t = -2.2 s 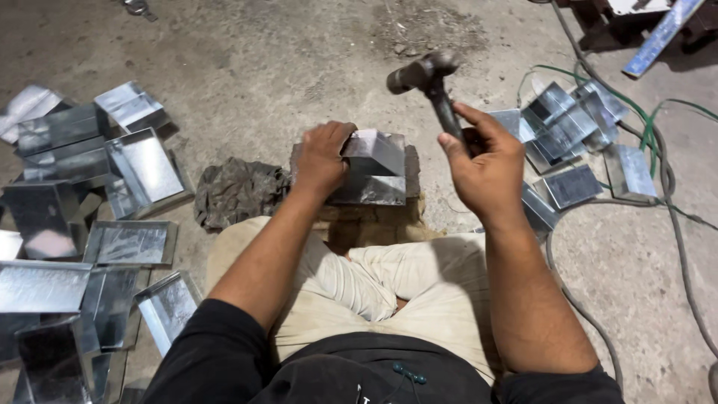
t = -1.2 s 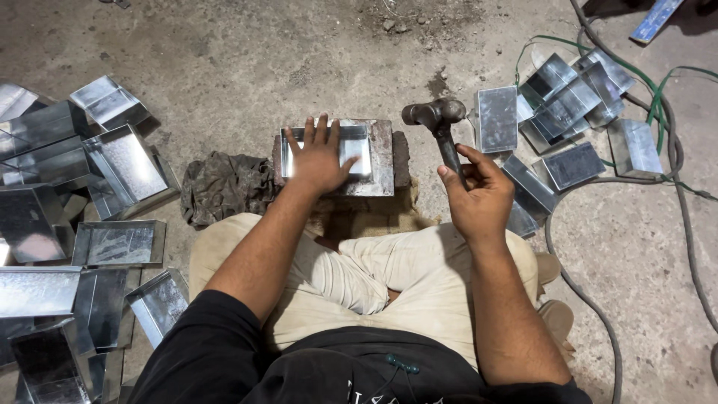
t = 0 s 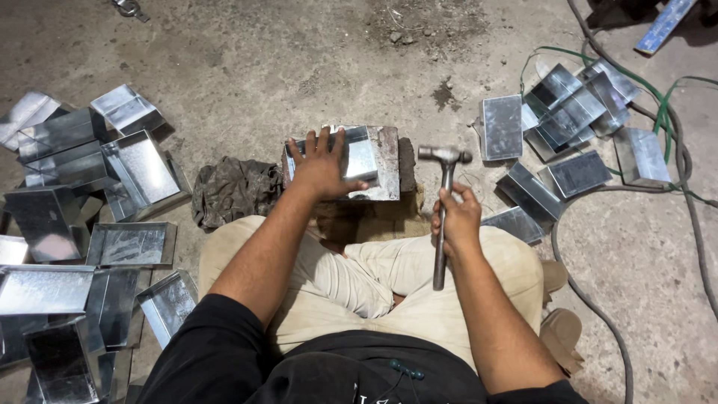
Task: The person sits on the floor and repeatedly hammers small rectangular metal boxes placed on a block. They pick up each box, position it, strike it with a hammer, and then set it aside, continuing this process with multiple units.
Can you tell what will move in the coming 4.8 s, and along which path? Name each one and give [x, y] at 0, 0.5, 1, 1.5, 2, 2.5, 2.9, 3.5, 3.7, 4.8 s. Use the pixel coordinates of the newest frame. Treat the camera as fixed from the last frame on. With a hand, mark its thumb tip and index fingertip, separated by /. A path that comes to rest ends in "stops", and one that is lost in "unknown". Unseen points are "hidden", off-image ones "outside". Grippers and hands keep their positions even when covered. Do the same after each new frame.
ball-peen hammer: [447, 189] [445, 193] [434, 190] [486, 57] [389, 96] [392, 187] [396, 198] [412, 178] stops
rectangular sheet-metal box: [333, 157] [335, 177] [351, 154] [358, 162] [360, 161] [339, 156] [579, 56] hidden hidden [552, 38]
rectangular sheet-metal box: [171, 307] [171, 307] [171, 307] [171, 307] [171, 307] [171, 307] [171, 307] [171, 307] [171, 307] [329, 153]
left hand: [361, 182]/[337, 126] [311, 173]/[304, 117] [328, 137]/[330, 124] [337, 155]/[338, 136] [336, 156]/[340, 138] [320, 134]/[307, 107] [453, 94]/[443, 91] [155, 234]/[148, 237] [176, 272]/[159, 279] [344, 182]/[335, 141]
right hand: [442, 187]/[448, 182] [439, 192]/[445, 188] [426, 199]/[435, 182] [469, 107]/[500, 78] [393, 127]/[403, 93] [386, 194]/[393, 179] [386, 200]/[394, 185] [404, 189]/[418, 168] [404, 189]/[418, 169] [411, 200]/[417, 172]

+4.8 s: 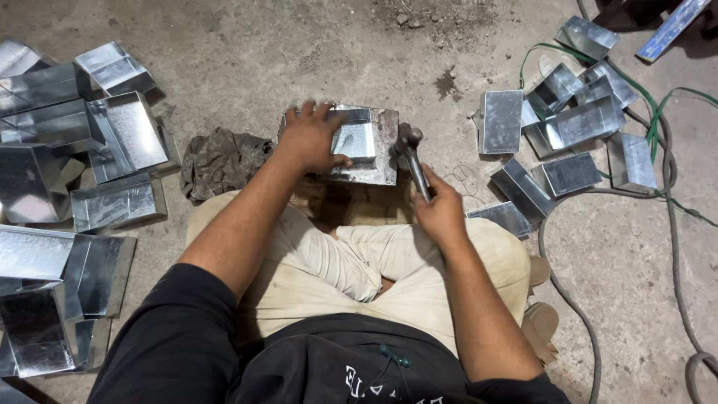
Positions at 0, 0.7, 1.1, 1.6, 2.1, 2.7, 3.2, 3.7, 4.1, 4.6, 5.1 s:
ball-peen hammer: [416, 168] [412, 144] [426, 144] [426, 137] [465, 130] [433, 136] [443, 127] [419, 131] [441, 134] [447, 131] [434, 167]
rectangular sheet-metal box: [333, 136] [332, 129] [334, 143] [328, 157] [354, 112] [353, 109] [357, 105] [355, 112] [350, 126] [323, 153] [345, 136]
left hand: [345, 167]/[339, 122] [344, 169]/[337, 104] [347, 164]/[329, 107] [343, 138]/[324, 124] [359, 149]/[323, 73] [370, 151]/[334, 82] [372, 149]/[336, 83] [373, 150]/[336, 83] [361, 155]/[338, 89] [337, 139]/[318, 125] [355, 144]/[331, 101]
right hand: [413, 191]/[422, 163] [411, 180]/[419, 153] [423, 172]/[434, 143] [422, 160]/[434, 140] [460, 170]/[480, 138] [439, 172]/[447, 147] [432, 169]/[443, 142] [420, 164]/[431, 135] [440, 173]/[452, 144] [430, 157]/[438, 147] [428, 191]/[441, 167]

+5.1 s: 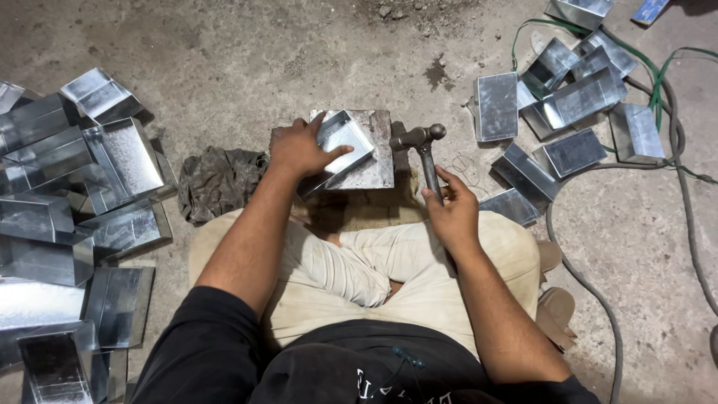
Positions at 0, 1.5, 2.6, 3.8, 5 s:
ball-peen hammer: [429, 168] [355, 122] [427, 143] [383, 178] [514, 55]
rectangular sheet-metal box: [333, 149] [365, 143] [351, 179] [331, 142] [365, 141]
left hand: [347, 153]/[318, 113] [349, 146]/[342, 124] [338, 155]/[343, 145] [310, 147]/[292, 122] [338, 143]/[336, 118]
right hand: [425, 192]/[435, 168] [378, 149]/[373, 119] [422, 175]/[432, 151] [397, 202]/[395, 180] [487, 129]/[502, 105]

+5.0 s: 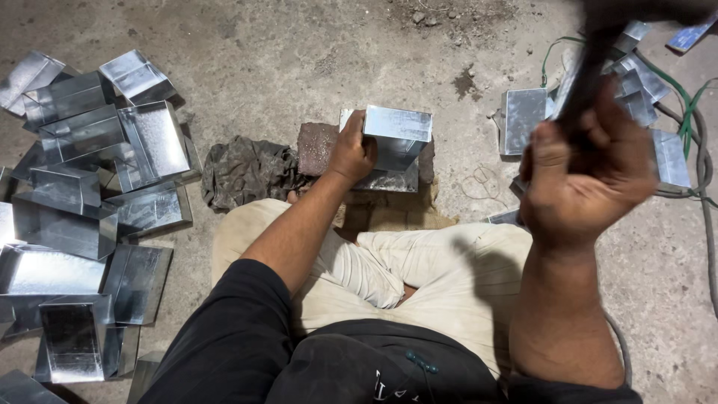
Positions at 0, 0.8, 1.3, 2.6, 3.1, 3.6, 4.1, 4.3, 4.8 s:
ball-peen hammer: [592, 62] [609, 85] [443, 128] [439, 163] [449, 160] [530, 117] [480, 133] [620, 47] [383, 79]
rectangular sheet-metal box: [396, 139] [356, 134] [354, 133] [355, 133] [334, 164] [347, 130] [382, 135] stops
left hand: [369, 138]/[370, 113] [371, 125]/[378, 118] [369, 126]/[377, 119] [370, 136]/[347, 101] [333, 150]/[336, 130] [359, 135]/[367, 127] [347, 130]/[354, 108] [354, 136]/[356, 112] [360, 130]/[357, 113]
right hand: [552, 133]/[573, 110] [562, 121]/[605, 95] [440, 153]/[450, 132] [436, 176]/[442, 158] [445, 178]/[456, 155] [504, 160]/[520, 156] [470, 164]/[485, 134] [585, 107]/[601, 95] [396, 119]/[398, 79]

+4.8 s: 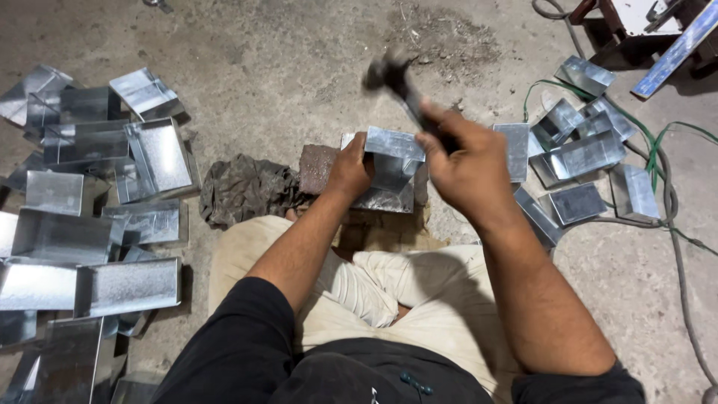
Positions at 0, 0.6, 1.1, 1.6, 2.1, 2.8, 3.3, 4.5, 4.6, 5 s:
ball-peen hammer: [411, 103] [440, 128] [465, 197] [435, 192] [644, 150] [435, 183] [607, 134] [683, 188] [564, 158] [469, 177]
rectangular sheet-metal box: [392, 159] [395, 154] [375, 169] [371, 164] [352, 180] [353, 182] [386, 138] [343, 172] [344, 173] [354, 165]
left hand: [372, 149]/[371, 134] [373, 150]/[367, 129] [386, 160]/[370, 132] [378, 196]/[376, 136] [372, 168]/[343, 144] [372, 170]/[345, 142] [388, 178]/[364, 110] [353, 164]/[342, 153] [354, 165]/[340, 151] [365, 180]/[339, 129]
right hand: [420, 138]/[424, 104] [442, 164]/[453, 133] [458, 212]/[467, 194] [434, 208]/[440, 187] [603, 191]/[632, 172] [436, 202]/[442, 182] [573, 176]/[600, 156] [638, 191]/[693, 193] [513, 181]/[536, 178] [460, 198]/[473, 178]

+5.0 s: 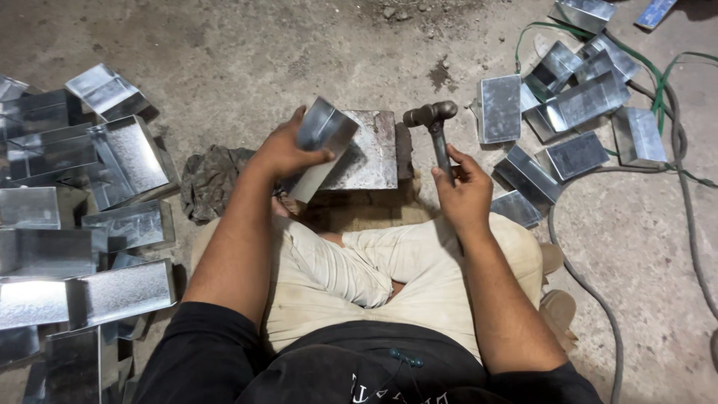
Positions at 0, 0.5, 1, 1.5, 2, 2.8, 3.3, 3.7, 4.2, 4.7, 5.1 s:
ball-peen hammer: [440, 146] [414, 149] [420, 171] [424, 170] [364, 188] [412, 166] [386, 166] [375, 130] [391, 176] [396, 183] [398, 178]
rectangular sheet-metal box: [320, 146] [335, 140] [326, 148] [326, 156] [321, 138] [312, 144] [312, 141] [312, 143] [323, 153] [597, 63] hidden
left hand: [331, 160]/[300, 108] [343, 175]/[328, 111] [352, 150]/[319, 113] [308, 141]/[307, 134] [297, 130]/[293, 130] [338, 135]/[325, 108] [338, 138]/[325, 106] [337, 146]/[324, 112] [320, 191]/[323, 125] [499, 137]/[570, 78] [185, 205]/[152, 180]
right hand: [432, 169]/[445, 146] [415, 173]/[422, 151] [416, 186]/[423, 170] [418, 184]/[428, 166] [374, 203]/[375, 182] [414, 190]/[422, 167] [392, 185]/[395, 163] [383, 148]/[387, 126] [385, 184]/[395, 169] [385, 190]/[396, 162] [382, 192]/[396, 168]

